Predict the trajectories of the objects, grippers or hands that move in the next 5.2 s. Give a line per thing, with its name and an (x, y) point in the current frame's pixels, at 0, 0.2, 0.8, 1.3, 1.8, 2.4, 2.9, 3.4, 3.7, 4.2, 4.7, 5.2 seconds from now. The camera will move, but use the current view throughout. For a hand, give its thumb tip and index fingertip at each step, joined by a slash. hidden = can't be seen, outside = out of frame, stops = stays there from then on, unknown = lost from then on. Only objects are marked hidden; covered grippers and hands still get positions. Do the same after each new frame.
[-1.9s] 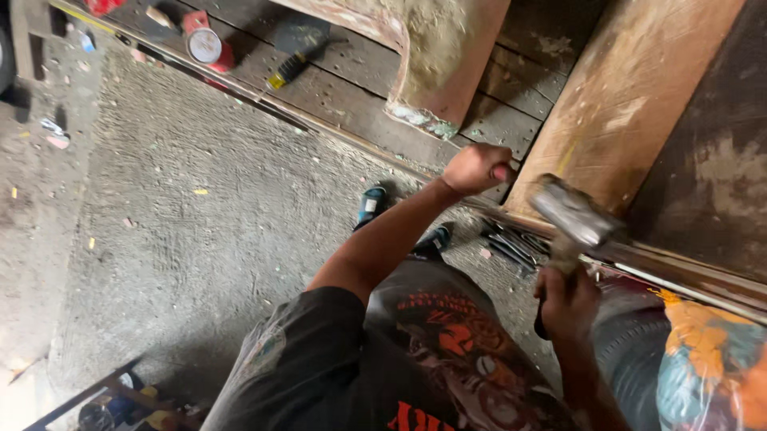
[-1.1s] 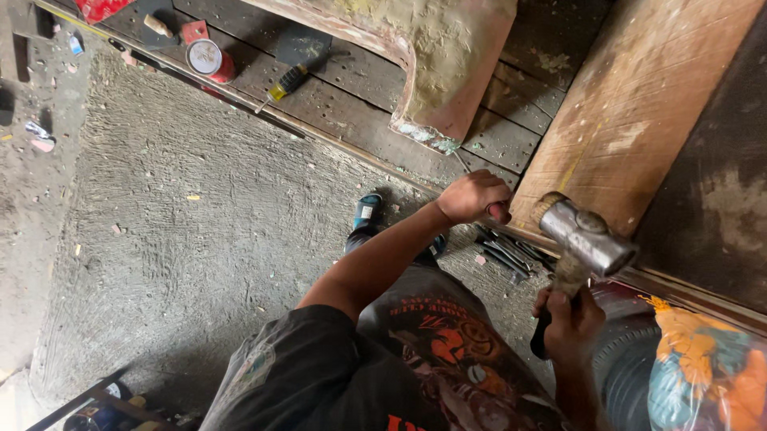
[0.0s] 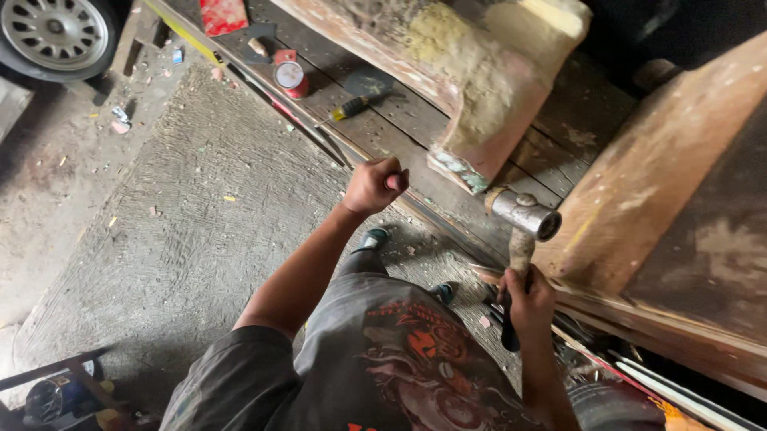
metal-headed mallet with black grip: (521, 247) (517, 231) (483, 202) (444, 38) (430, 42) (467, 60) (501, 75) (493, 81) (494, 84) (390, 8) outside outside
red-handled screwdriver: (386, 180) (368, 164) (338, 134) (322, 17) (307, 27) (348, 42) (352, 42) (269, 9) (209, 25) (150, 3) outside outside
left hand: (407, 174)/(393, 177) (388, 156)/(376, 161) (357, 134)/(348, 132) (345, 25)/(333, 16) (342, 12)/outside (362, 37)/(370, 3) (382, 41)/(389, 25) (290, 3)/(292, 0) (223, 28)/(222, 19) (162, 9)/(154, 0) outside outside
right hand: (510, 271)/(508, 279) (503, 256)/(502, 262) (456, 228)/(461, 229) (431, 71)/(430, 65) (421, 68)/(418, 69) (453, 90)/(460, 90) (478, 92)/(495, 92) (470, 99)/(488, 102) (465, 112)/(479, 111) (362, 42)/(382, 11) outside outside

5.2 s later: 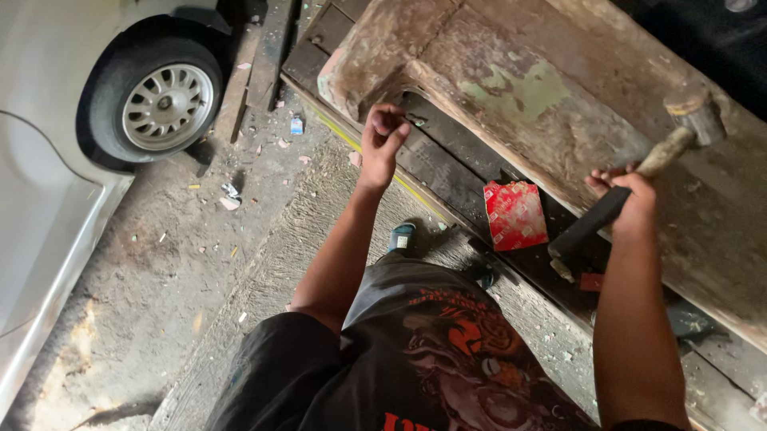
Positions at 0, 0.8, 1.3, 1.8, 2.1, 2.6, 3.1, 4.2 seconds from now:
metal-headed mallet with black grip: (665, 153) (652, 155) (653, 153) (642, 141) (647, 146) (666, 138) (641, 146) outside
red-handled screwdriver: (387, 122) (454, 76) (463, 69) (483, 73) (478, 78) (514, 80) (531, 96) (572, 78)
left hand: (404, 128)/(396, 116) (454, 69)/(468, 63) (483, 73)/(480, 72) (518, 79)/(494, 84) (508, 86)/(488, 89) (538, 96)/(515, 94) (555, 113)/(535, 107) (578, 98)/(567, 88)
right hand: (619, 171)/(623, 159) (614, 177)/(622, 165) (613, 173)/(621, 161) (604, 161)/(614, 156) (613, 179)/(617, 159) (627, 168)/(629, 159) (602, 177)/(606, 170) (737, 197)/outside

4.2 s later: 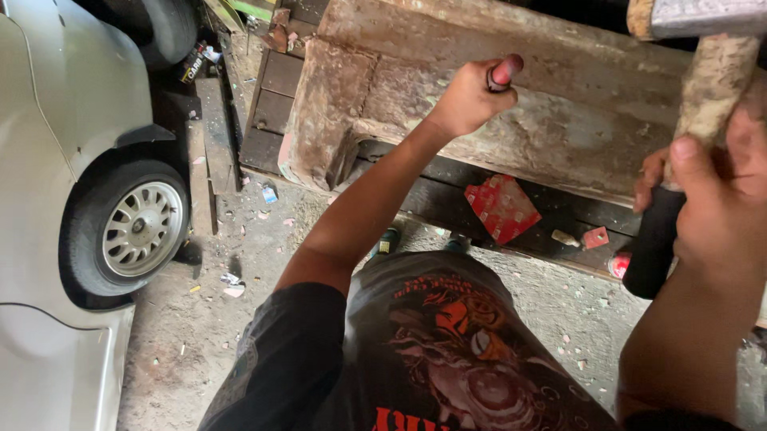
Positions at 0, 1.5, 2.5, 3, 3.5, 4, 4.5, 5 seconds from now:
metal-headed mallet with black grip: (707, 105) (615, 133) (634, 95) (592, 112) (595, 139) (599, 138) (553, 146) (593, 140)
red-handled screwdriver: (497, 79) (492, 84) (482, 74) (467, 71) (471, 81) (469, 85) (464, 105) (464, 100)
left hand: (510, 93)/(497, 89) (507, 98)/(490, 97) (501, 82)/(487, 85) (486, 79)/(473, 87) (494, 85)/(476, 92) (492, 91)/(475, 95) (487, 115)/(480, 112) (487, 105)/(463, 109)
right hand: (679, 144)/(695, 110) (598, 170)/(610, 131) (612, 134)/(642, 71) (581, 150)/(601, 85) (583, 172)/(600, 123) (587, 168)/(604, 117) (550, 182)/(555, 135) (584, 179)/(588, 136)

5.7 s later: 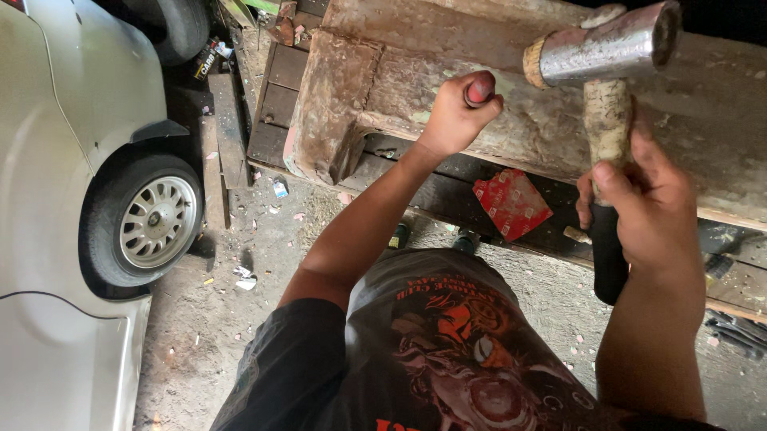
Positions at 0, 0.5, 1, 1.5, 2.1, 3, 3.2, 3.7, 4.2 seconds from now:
metal-headed mallet with black grip: (608, 127) (569, 170) (615, 150) (625, 174) (622, 180) (556, 306) (537, 239) (553, 237) (550, 233)
red-handled screwdriver: (475, 95) (466, 115) (446, 76) (454, 66) (434, 161) (467, 168) (463, 158) stops
left hand: (498, 100)/(478, 104) (486, 117)/(471, 120) (479, 72)/(462, 84) (483, 66)/(465, 73) (450, 169)/(442, 171) (485, 191)/(481, 182) (486, 181)/(482, 172) (484, 187)/(481, 173) (492, 182)/(481, 173)
right hand: (599, 166)/(618, 105) (547, 203)/(556, 185) (569, 167)/(581, 174) (590, 186)/(600, 191) (589, 199)/(598, 202) (525, 273)/(547, 271) (535, 254)/(544, 233) (544, 264)/(550, 247) (540, 263)/(550, 252)

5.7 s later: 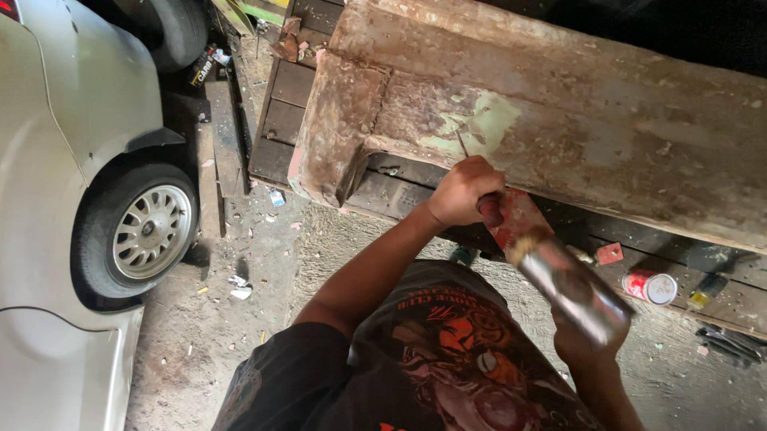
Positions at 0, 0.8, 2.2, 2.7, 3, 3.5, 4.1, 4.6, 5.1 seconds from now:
metal-headed mallet with black grip: (575, 297) (555, 267) (513, 302) (523, 290) (534, 326) (536, 287) (533, 323) (538, 282) (517, 268)
left hand: (499, 208)/(493, 195) (488, 208)/(485, 197) (478, 231)/(486, 217) (480, 223)/(488, 210) (482, 223)/(482, 214) (483, 225)/(491, 213) (487, 219)/(492, 208) (485, 216)/(487, 204) (478, 213)/(481, 202)
right hand: (552, 292)/(558, 266) (544, 294)/(542, 289) (518, 317)/(526, 302) (514, 314)/(523, 291) (513, 319)/(525, 295) (525, 310)/(531, 294) (516, 306)/(525, 287) (523, 304)/(530, 292) (518, 293)/(521, 283)

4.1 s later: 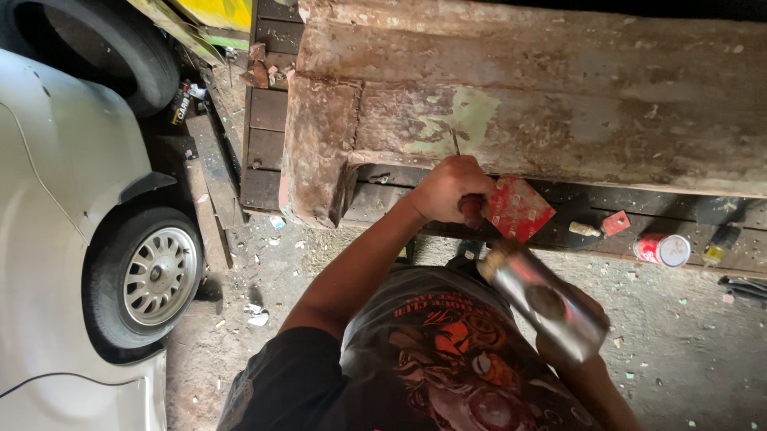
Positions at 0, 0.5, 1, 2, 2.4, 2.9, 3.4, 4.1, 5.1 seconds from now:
metal-headed mallet with black grip: (549, 308) (546, 266) (523, 254) (554, 273) (520, 238) (541, 268) (560, 262) (558, 276) (540, 271)
red-handled screwdriver: (465, 187) (464, 183) (460, 177) (470, 174) (464, 171) (469, 192) (477, 196) (473, 178) (476, 186)
left hand: (484, 211)/(486, 200) (482, 209)/(481, 198) (474, 207)/(475, 196) (486, 199)/(484, 185) (489, 204)/(479, 190) (484, 231)/(484, 213) (493, 225)/(490, 210) (486, 211)/(489, 199) (487, 215)/(490, 203)
right hand: (528, 293)/(535, 273) (535, 290)/(540, 277) (529, 279)/(530, 268) (543, 297)/(549, 281) (520, 271)/(529, 269) (531, 295)/(532, 294) (548, 289)/(541, 296) (540, 294)/(541, 285) (534, 300)/(535, 299)

